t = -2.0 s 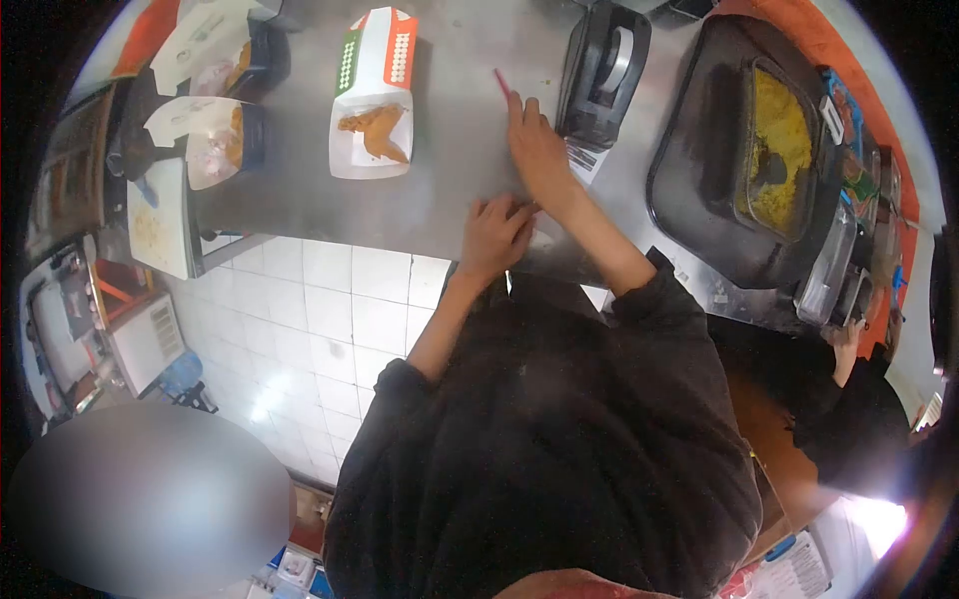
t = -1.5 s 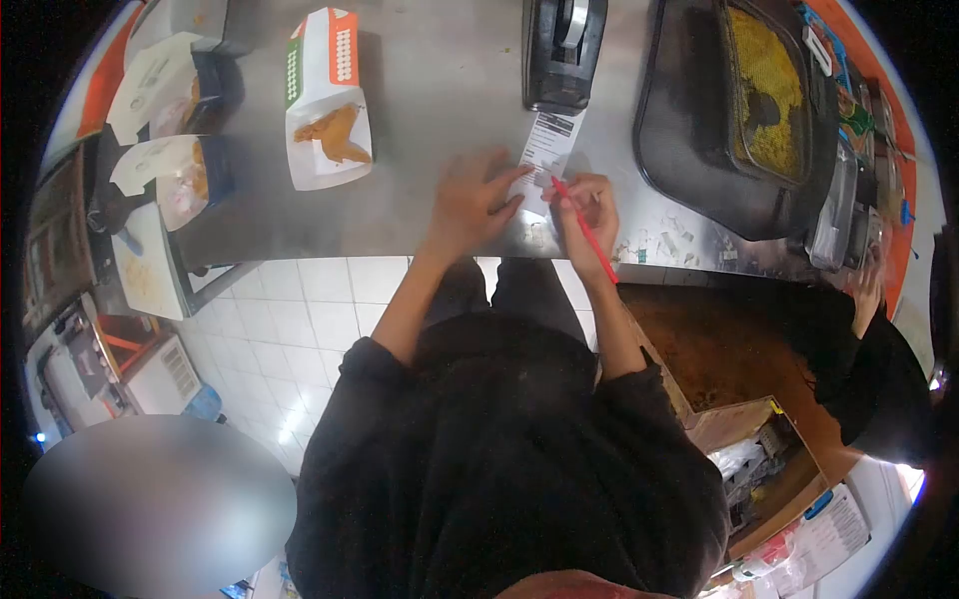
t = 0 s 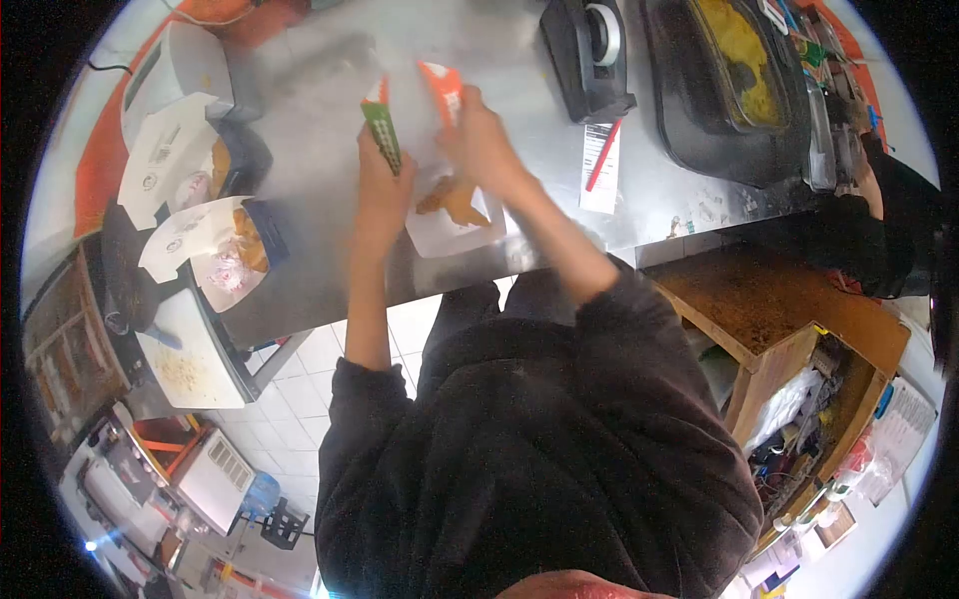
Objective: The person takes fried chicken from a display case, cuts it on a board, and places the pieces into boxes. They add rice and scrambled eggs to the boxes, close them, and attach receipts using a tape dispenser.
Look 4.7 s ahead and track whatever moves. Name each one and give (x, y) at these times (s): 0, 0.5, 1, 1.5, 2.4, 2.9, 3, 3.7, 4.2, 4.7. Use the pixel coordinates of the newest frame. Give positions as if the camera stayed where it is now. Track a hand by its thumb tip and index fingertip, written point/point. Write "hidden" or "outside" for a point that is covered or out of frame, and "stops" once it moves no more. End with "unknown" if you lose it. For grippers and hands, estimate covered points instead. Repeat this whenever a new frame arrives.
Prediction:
small white, orange and green chicken carton: (442, 187) (430, 219) (437, 214) (481, 267) (507, 195) (625, 314) (696, 349) (814, 376) hidden hidden
left hand: (405, 147)/(372, 121) (403, 232)/(405, 220) (476, 247)/(466, 188) (492, 281)/(531, 251) (493, 218)/(491, 169) (630, 343)/(674, 270) (670, 375)/(724, 324) (703, 372)/(724, 348) (291, 393)/(295, 394) (207, 272)/(214, 266)
right hand: (433, 135)/(459, 94) (481, 229)/(468, 176) (474, 237)/(475, 219) (634, 88)/(626, 84) (516, 215)/(557, 148) (642, 325)/(645, 307) (703, 371)/(722, 357) (805, 373)/(820, 382) (495, 203)/(471, 197) (236, 149)/(230, 135)

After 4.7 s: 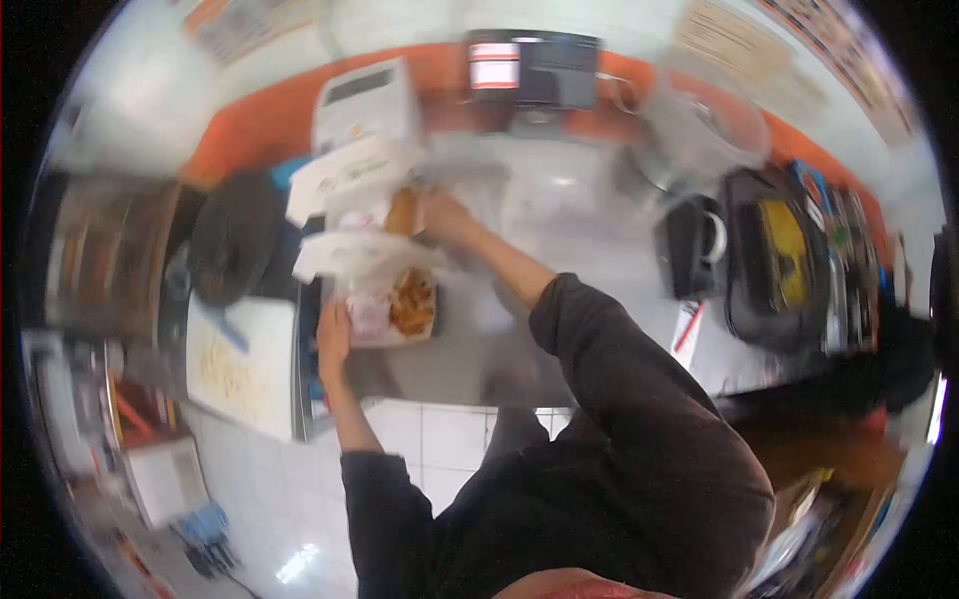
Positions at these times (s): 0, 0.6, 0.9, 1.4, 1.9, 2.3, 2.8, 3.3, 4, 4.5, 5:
orange Mang Katsu meal box: (387, 304) (583, 325) (622, 327) stops
orange Mang Katsu meal box: (378, 210) (623, 249) stops
small clear packet of greens: hidden hidden hidden hidden (668, 148) (619, 249) (623, 261) hidden hidden hidden hidden
small clear packet of greens: hidden hidden hidden hidden (671, 171) (633, 323) (609, 366) hidden hidden (599, 349) (599, 349)
clear bag of brown sauce: hidden hidden hidden hidden hidden hidden (750, 344) (750, 344) (646, 348) (641, 342) (638, 345)
paper-wrapped rice ball: (366, 313) (366, 313) (366, 313) (366, 313) (366, 313) (366, 313) (606, 336) (599, 317) stops
left hand: (342, 304)/(346, 302) (533, 315)/(515, 302) (579, 320)/(556, 310) (541, 324)/(529, 309) (673, 163)/(662, 148) (623, 258)/(613, 244) (624, 342)/(637, 318) (629, 308)/(640, 295) (608, 342)/(607, 324) (621, 307)/(619, 302) (754, 334)/(752, 335)
right hand: (424, 217)/(420, 201) (727, 166)/(721, 156) (715, 108)/(713, 103) (669, 98)/(664, 92) (672, 176)/(676, 149) (654, 327)/(645, 300) (628, 372)/(623, 356) (725, 338)/(734, 334) (668, 343)/(667, 336) (668, 338)/(679, 327) (780, 346)/(777, 347)

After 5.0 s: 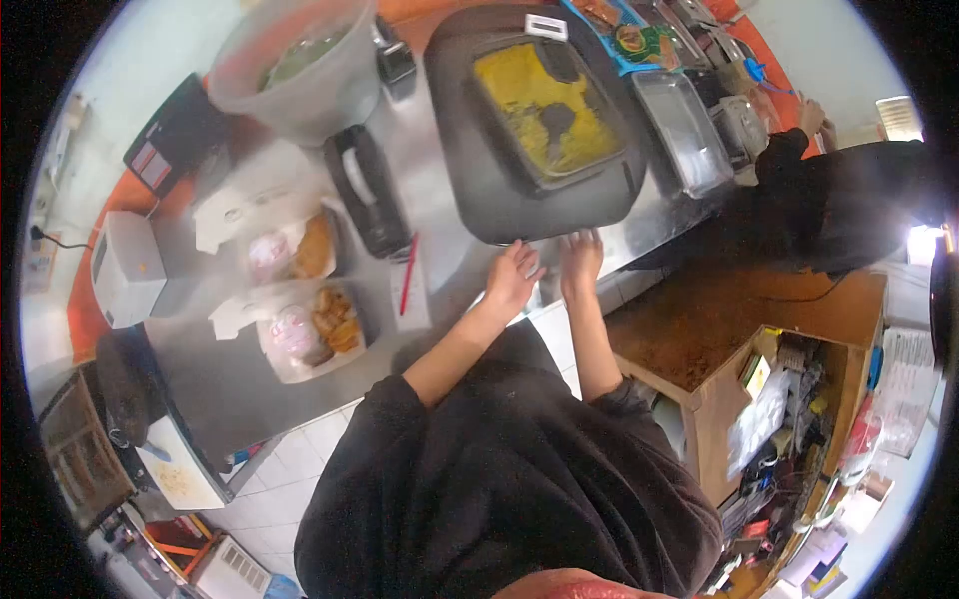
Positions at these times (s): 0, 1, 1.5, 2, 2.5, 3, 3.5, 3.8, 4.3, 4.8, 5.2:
dark translucent food cover: (535, 123) outside outside stops
metal serving scoop: hidden (536, 117) (563, 108) (540, 157) (554, 118) (531, 148) (466, 127) (307, 212) (353, 153) (567, 119) (529, 159)
left hand: (512, 241)/(522, 238) outside (547, 172)/(557, 194) (539, 165)/(556, 179) (535, 164)/(548, 179) (532, 167)/(542, 177) (462, 278)/(481, 280) (414, 321)/(436, 320) (450, 283)/(470, 287) (540, 161)/(559, 173) (539, 167)/(556, 182)
right hand: (584, 229)/(591, 227) (538, 138)/(530, 134) (594, 109)/(582, 97) (580, 162)/(561, 145) (598, 117)/(588, 113) (572, 140)/(562, 146) (488, 151)/(468, 152) (320, 238)/(299, 218) (398, 178)/(376, 158) (593, 137)/(593, 136) (557, 157)/(556, 157)

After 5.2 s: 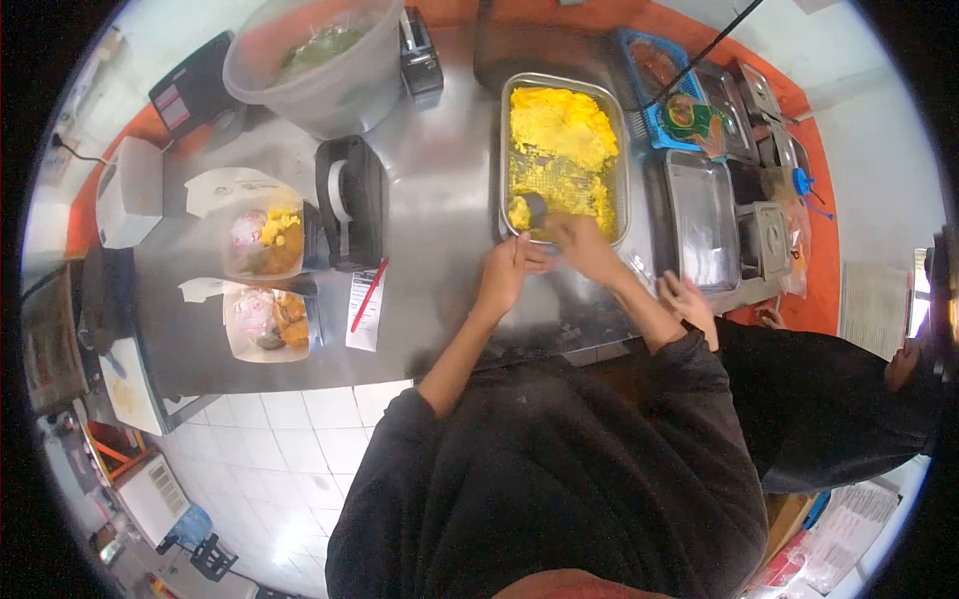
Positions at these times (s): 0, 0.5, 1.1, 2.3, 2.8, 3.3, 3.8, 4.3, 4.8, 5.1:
dark translucent food cover: (599, 33) (599, 33) (599, 33) hidden (615, 189) (550, 178) (513, 187) stops
metal serving scoop: (529, 211) (557, 157) (313, 284) (586, 172) stops
clear bag of brown sauce: hidden (608, 289) (608, 289) hidden (605, 341) (533, 376) (289, 359) (242, 258) (253, 261) (253, 261)
left hand: (524, 233)/(539, 251) (492, 255)/(504, 263) (334, 379)/(349, 372) unknown
right hand: (547, 227)/(547, 226) (584, 186)/(570, 186) (307, 330)/(285, 302) unknown

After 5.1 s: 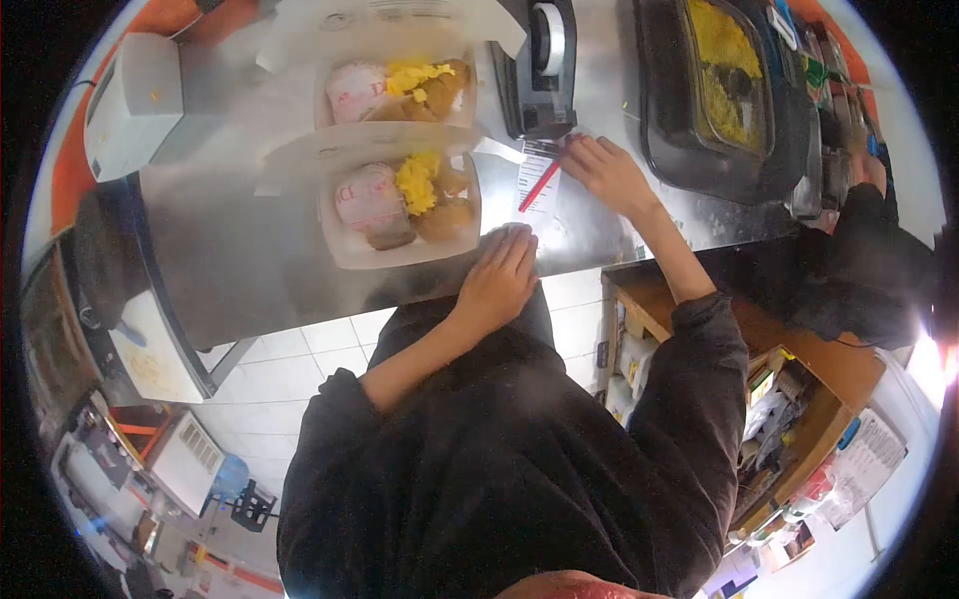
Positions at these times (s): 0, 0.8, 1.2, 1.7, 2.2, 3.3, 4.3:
red pen: (541, 181) (569, 234) (574, 236) (573, 236) (574, 240) (566, 154) (566, 154)
orange Mang Katsu meal box: (402, 205) (402, 205) (402, 205) (402, 205) (402, 205) (395, 213) (389, 221)
right hand: (580, 171)/(568, 159) (536, 205)/(548, 210) (540, 212)/(551, 216) (538, 212)/(551, 217) (542, 217)/(552, 220) (441, 217)/(487, 179) (434, 260)/(420, 182)

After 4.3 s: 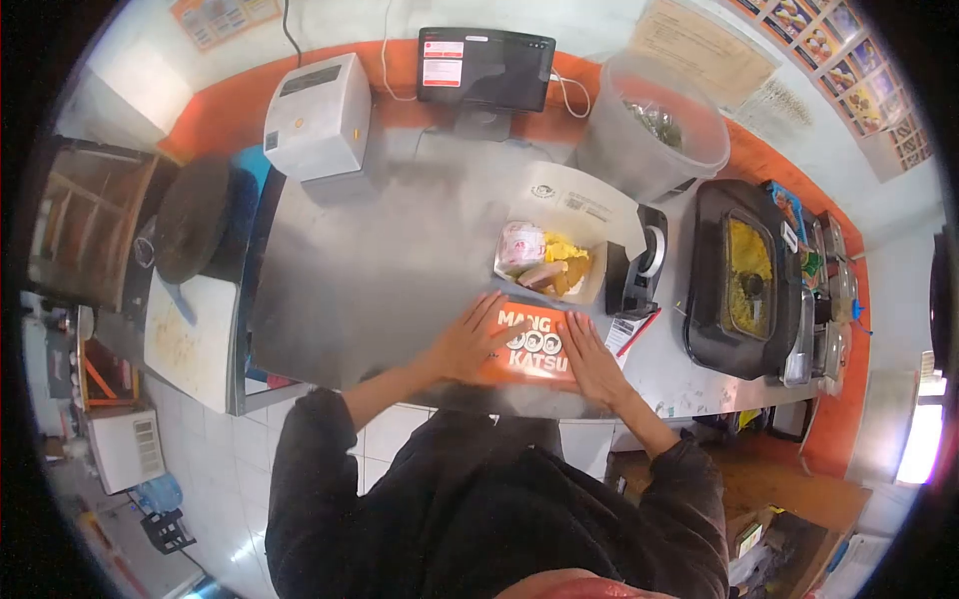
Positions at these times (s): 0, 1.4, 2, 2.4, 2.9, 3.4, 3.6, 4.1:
orange Mang Katsu meal box: (545, 261) (545, 261) (545, 261) (545, 261) (553, 256) (540, 355) (549, 360) (542, 354)
left hand: (508, 372)/(527, 321) (521, 378)/(546, 342) (520, 373)/(543, 336) (534, 290)/(543, 260) (506, 235)/(503, 223) (448, 310)/(448, 289) (524, 302)/(529, 286) (509, 353)/(486, 317)
right hand: (552, 379)/(563, 323) (637, 327)/(633, 334) (525, 375)/(530, 359) (587, 317)/(594, 309) (613, 289)/(612, 295) (578, 395)/(584, 383) (517, 394)/(520, 368) (598, 353)/(603, 339)

